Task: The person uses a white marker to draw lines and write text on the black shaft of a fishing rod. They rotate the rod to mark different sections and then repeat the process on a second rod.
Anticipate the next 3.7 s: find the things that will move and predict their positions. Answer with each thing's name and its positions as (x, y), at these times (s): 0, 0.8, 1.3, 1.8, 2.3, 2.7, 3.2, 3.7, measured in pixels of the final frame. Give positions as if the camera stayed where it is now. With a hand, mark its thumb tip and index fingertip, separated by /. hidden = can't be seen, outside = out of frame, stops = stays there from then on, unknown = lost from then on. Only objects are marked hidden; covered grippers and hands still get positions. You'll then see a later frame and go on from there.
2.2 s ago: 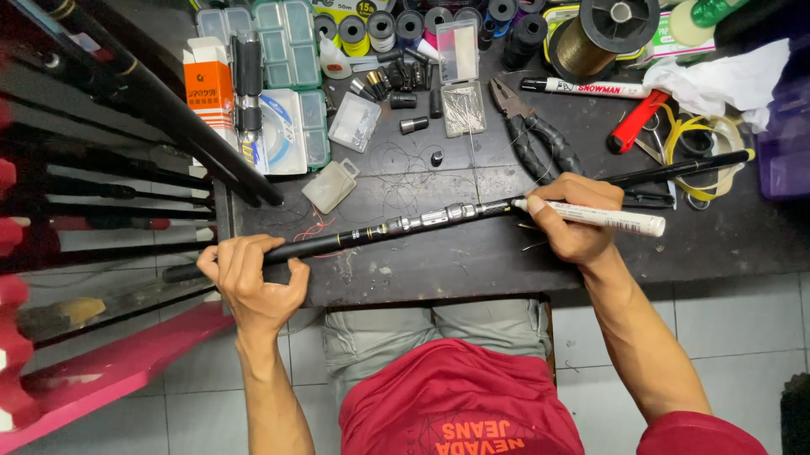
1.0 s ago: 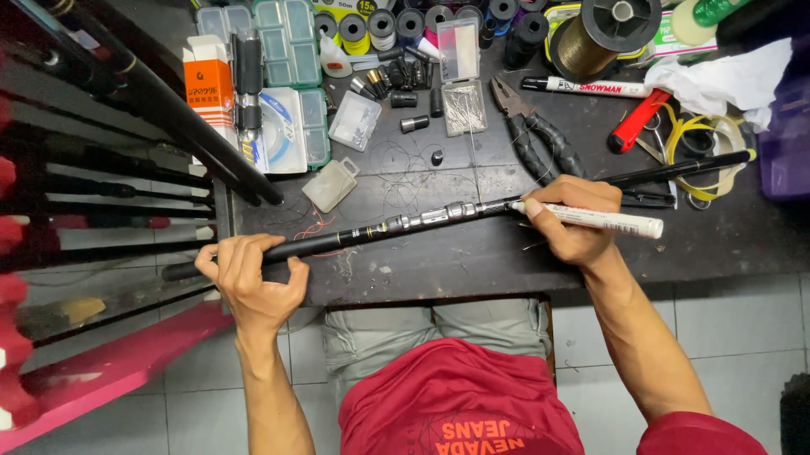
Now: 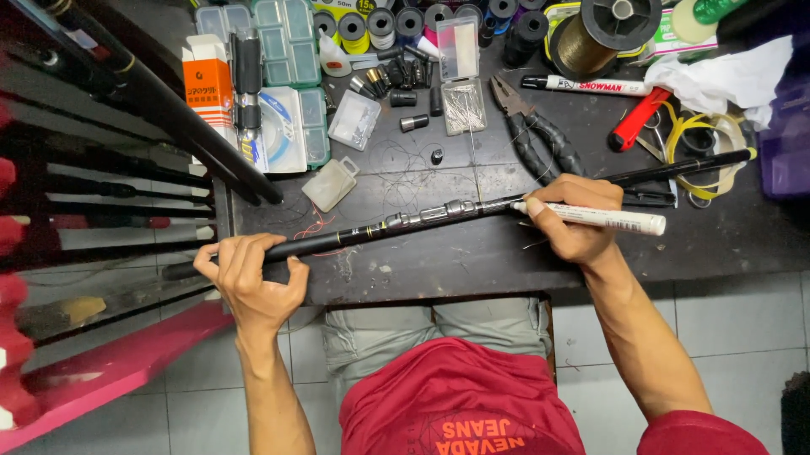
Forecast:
black fishing rod with silver reel seat: (459, 214) (459, 214) (462, 214) (468, 236) (464, 246) (468, 260) (467, 300) (414, 337)
white Snowman paint marker: (590, 216) (590, 216) (640, 209) (648, 220) (668, 232) (672, 247) (657, 263) (582, 276)
left hand: (291, 257)/(285, 246) (292, 258)/(286, 245) (290, 255)/(285, 242) (285, 261)/(282, 252) (261, 279)/(256, 270) (264, 297)/(262, 284) (277, 369)/(271, 353) (313, 414)/(257, 368)
right hand: (525, 199)/(529, 211) (529, 200)/(533, 211) (604, 171)/(598, 148) (610, 189)/(628, 170) (612, 229)/(646, 200) (613, 246)/(648, 216) (597, 269)/(624, 238) (531, 284)/(551, 257)

